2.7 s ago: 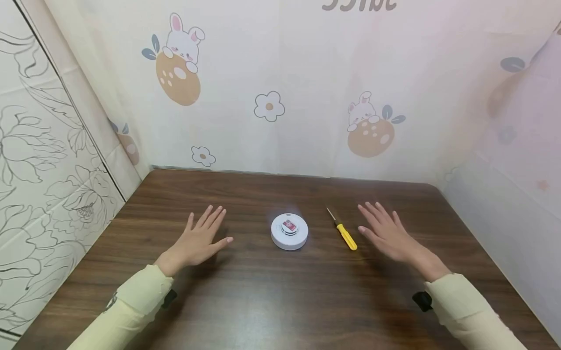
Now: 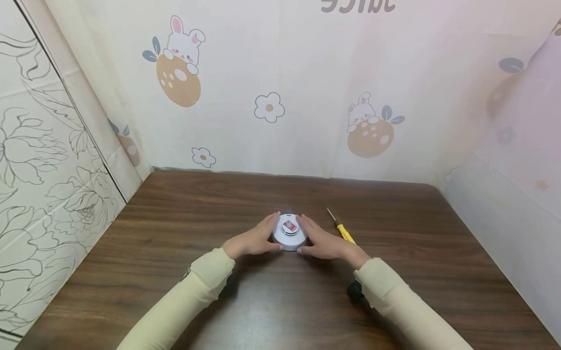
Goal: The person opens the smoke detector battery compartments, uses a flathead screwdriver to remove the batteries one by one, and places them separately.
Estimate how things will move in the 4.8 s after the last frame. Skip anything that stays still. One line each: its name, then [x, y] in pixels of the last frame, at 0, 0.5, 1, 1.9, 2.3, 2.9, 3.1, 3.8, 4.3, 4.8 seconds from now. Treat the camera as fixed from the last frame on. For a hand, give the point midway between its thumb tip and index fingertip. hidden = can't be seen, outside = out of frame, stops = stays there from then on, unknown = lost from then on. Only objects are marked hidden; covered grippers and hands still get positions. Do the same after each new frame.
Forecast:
left hand: [290, 230] [291, 231] [292, 230] [291, 229] [290, 223] [287, 220] [286, 218] [285, 217] stops
right hand: [305, 232] [305, 231] [306, 231] [306, 227] [308, 224] stops

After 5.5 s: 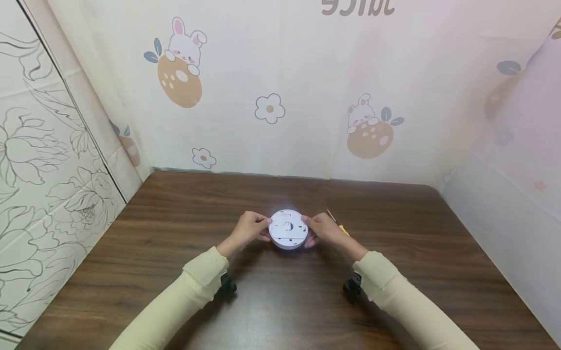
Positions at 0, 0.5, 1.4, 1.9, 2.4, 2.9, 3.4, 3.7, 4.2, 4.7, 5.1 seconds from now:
right hand: [312, 228] [309, 232] [309, 230] [306, 221] [303, 229] [305, 230] [304, 230] [306, 229] [305, 228] [305, 227] [296, 230]

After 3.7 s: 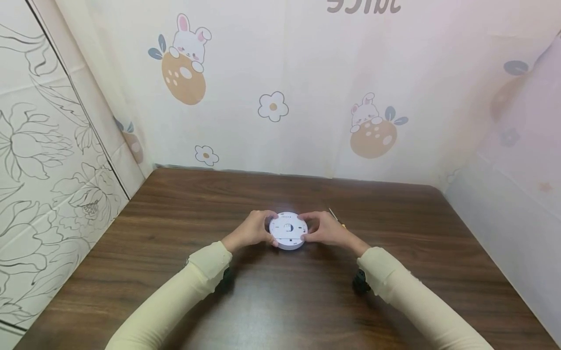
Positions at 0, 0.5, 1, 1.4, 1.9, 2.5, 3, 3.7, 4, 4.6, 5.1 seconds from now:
white mounting plate cover: [288, 227] [289, 227] [289, 228] [289, 228] [288, 227] [289, 227] [290, 227] [294, 217] [301, 206] [308, 203] [307, 204]
right hand: [308, 228] [307, 227] [307, 226] [299, 229] [297, 228] [298, 227] [299, 217] [304, 208] [313, 199] [322, 196] [322, 197]

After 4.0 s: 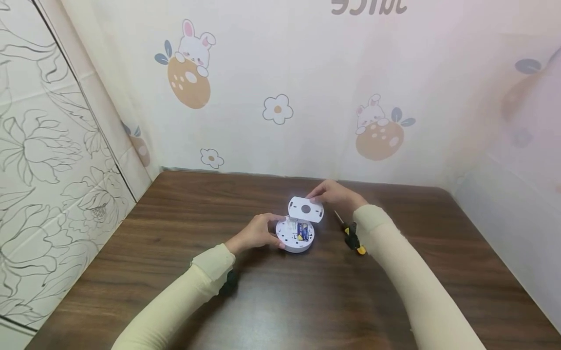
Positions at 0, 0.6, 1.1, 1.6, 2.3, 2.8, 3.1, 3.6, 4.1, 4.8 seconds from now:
right hand: [318, 202] [327, 198] [327, 200] [327, 201] [328, 200] [340, 206] [347, 213] [358, 230] [361, 237] [352, 228]

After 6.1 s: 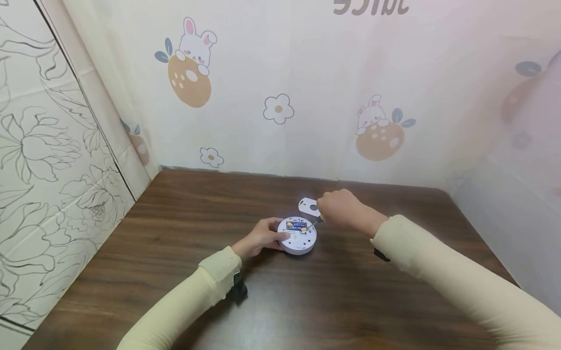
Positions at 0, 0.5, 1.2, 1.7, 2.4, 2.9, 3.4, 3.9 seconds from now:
yellow-handled screwdriver: [321, 217] [329, 216] [338, 226] [338, 229] stops
right hand: [335, 216] [341, 221] [344, 226] [344, 231] [342, 233] stops

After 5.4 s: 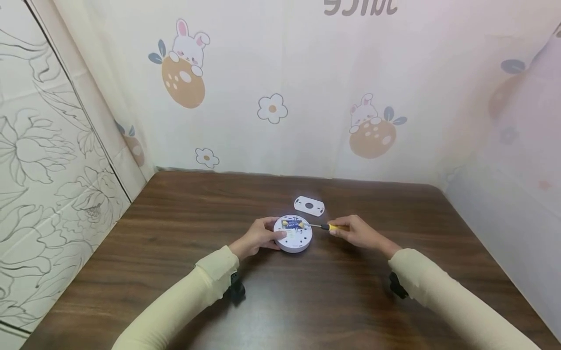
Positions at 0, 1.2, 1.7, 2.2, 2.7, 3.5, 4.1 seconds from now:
yellow-handled screwdriver: [331, 227] [333, 225] [336, 227] [332, 233] [330, 231] [320, 230] [326, 232]
left hand: [293, 228] [281, 227] [291, 219] [291, 222] stops

